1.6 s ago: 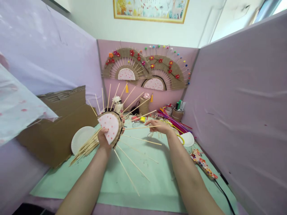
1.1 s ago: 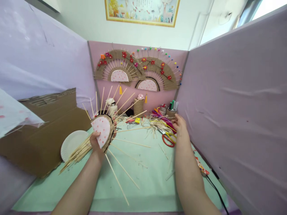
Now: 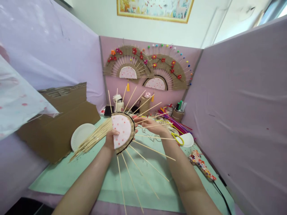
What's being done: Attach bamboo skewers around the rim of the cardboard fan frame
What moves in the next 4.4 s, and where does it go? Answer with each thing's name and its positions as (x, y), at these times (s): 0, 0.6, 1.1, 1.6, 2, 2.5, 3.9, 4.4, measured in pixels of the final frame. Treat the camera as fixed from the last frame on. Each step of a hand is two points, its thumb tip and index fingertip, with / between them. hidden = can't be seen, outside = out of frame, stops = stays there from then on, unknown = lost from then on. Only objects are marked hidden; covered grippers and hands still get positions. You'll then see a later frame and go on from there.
semicircular cardboard fan frame with skewers: (122, 131) (126, 134) (128, 135) (130, 137) (132, 139) (132, 139) (134, 137) (132, 137)
left hand: (118, 134)/(129, 122) (121, 138)/(135, 127) (123, 138)/(137, 130) (124, 140)/(139, 131) (127, 142)/(141, 134) (127, 128)/(139, 129) (134, 126)/(146, 125) (133, 126)/(145, 124)
right hand: (139, 124)/(135, 122) (159, 116)/(159, 114) (168, 114)/(168, 109) (173, 108)/(174, 106) (159, 109)/(160, 108) (139, 118)/(141, 118) (156, 112)/(159, 111) (169, 113)/(169, 109)

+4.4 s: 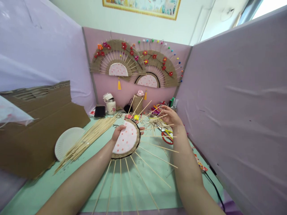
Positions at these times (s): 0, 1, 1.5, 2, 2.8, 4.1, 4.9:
semicircular cardboard fan frame with skewers: (126, 139) (131, 143) (133, 145) (132, 144) (132, 144) (129, 145) (126, 142)
left hand: (127, 127)/(139, 124) (131, 131)/(144, 128) (133, 132)/(146, 134) (133, 132)/(147, 129) (133, 132)/(145, 128) (130, 131)/(144, 126) (129, 130)/(144, 126)
right hand: (163, 111)/(162, 107) (161, 108)/(163, 107) (136, 117)/(138, 117) (147, 112)/(149, 111) (157, 108)/(158, 107) (151, 95)/(152, 91) (140, 96)/(137, 94)

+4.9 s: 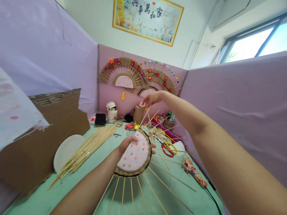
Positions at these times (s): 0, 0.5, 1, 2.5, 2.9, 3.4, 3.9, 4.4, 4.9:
semicircular cardboard fan frame with skewers: (135, 153) (137, 153) (136, 153) (127, 155) (128, 156) (125, 152) (123, 149) (124, 151) (126, 150)
left hand: (138, 140)/(151, 137) (141, 141)/(147, 144) (142, 140)/(145, 131) (133, 139)/(134, 129) (133, 140)/(135, 130) (130, 137)/(129, 126) (127, 135)/(126, 123) (128, 136)/(128, 124) (130, 136)/(128, 127)

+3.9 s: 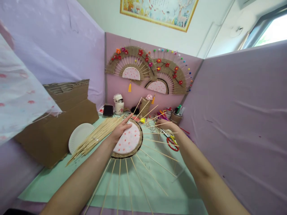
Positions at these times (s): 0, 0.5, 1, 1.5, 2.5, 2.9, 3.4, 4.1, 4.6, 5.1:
semicircular cardboard fan frame with skewers: (128, 139) (129, 140) (131, 140) (132, 140) (131, 141) (131, 143) (129, 142) (133, 147) (131, 144) (126, 137)
left hand: (132, 126)/(131, 114) (134, 127)/(133, 116) (135, 128)/(134, 119) (137, 128)/(134, 120) (136, 128)/(136, 120) (137, 130)/(138, 121) (135, 128)/(134, 120) (140, 134)/(142, 127) (137, 130)/(138, 122) (129, 124)/(128, 116)

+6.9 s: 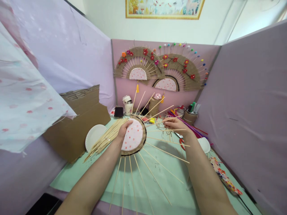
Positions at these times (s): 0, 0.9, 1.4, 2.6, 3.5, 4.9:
left hand: (133, 123)/(136, 124) (133, 122)/(129, 113) (133, 122)/(131, 116) (133, 124)/(139, 123) (136, 125)/(141, 124) (132, 120)/(138, 121)
right hand: (165, 123)/(162, 122) (161, 132)/(158, 131) (162, 131)/(159, 130) (169, 117)/(168, 114) (175, 113)/(175, 110) (157, 134)/(158, 136)

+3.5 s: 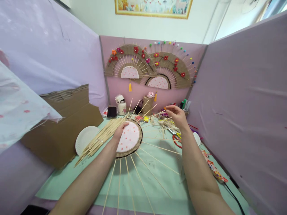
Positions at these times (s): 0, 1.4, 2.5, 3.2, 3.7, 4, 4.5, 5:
semicircular cardboard fan frame with skewers: (130, 137) (130, 134) (131, 136) (131, 137) (129, 134) stops
left hand: (129, 125)/(135, 123) (125, 120)/(130, 121) (127, 124)/(132, 124) (128, 125)/(134, 125) (125, 123)/(129, 122) (122, 121)/(126, 120) stops
right hand: (167, 111)/(166, 108) (150, 133)/(151, 134) (152, 132)/(152, 134) (166, 109)/(165, 111) (166, 109)/(165, 111) (159, 118)/(158, 120) (144, 135)/(141, 134) (142, 124)/(141, 118)

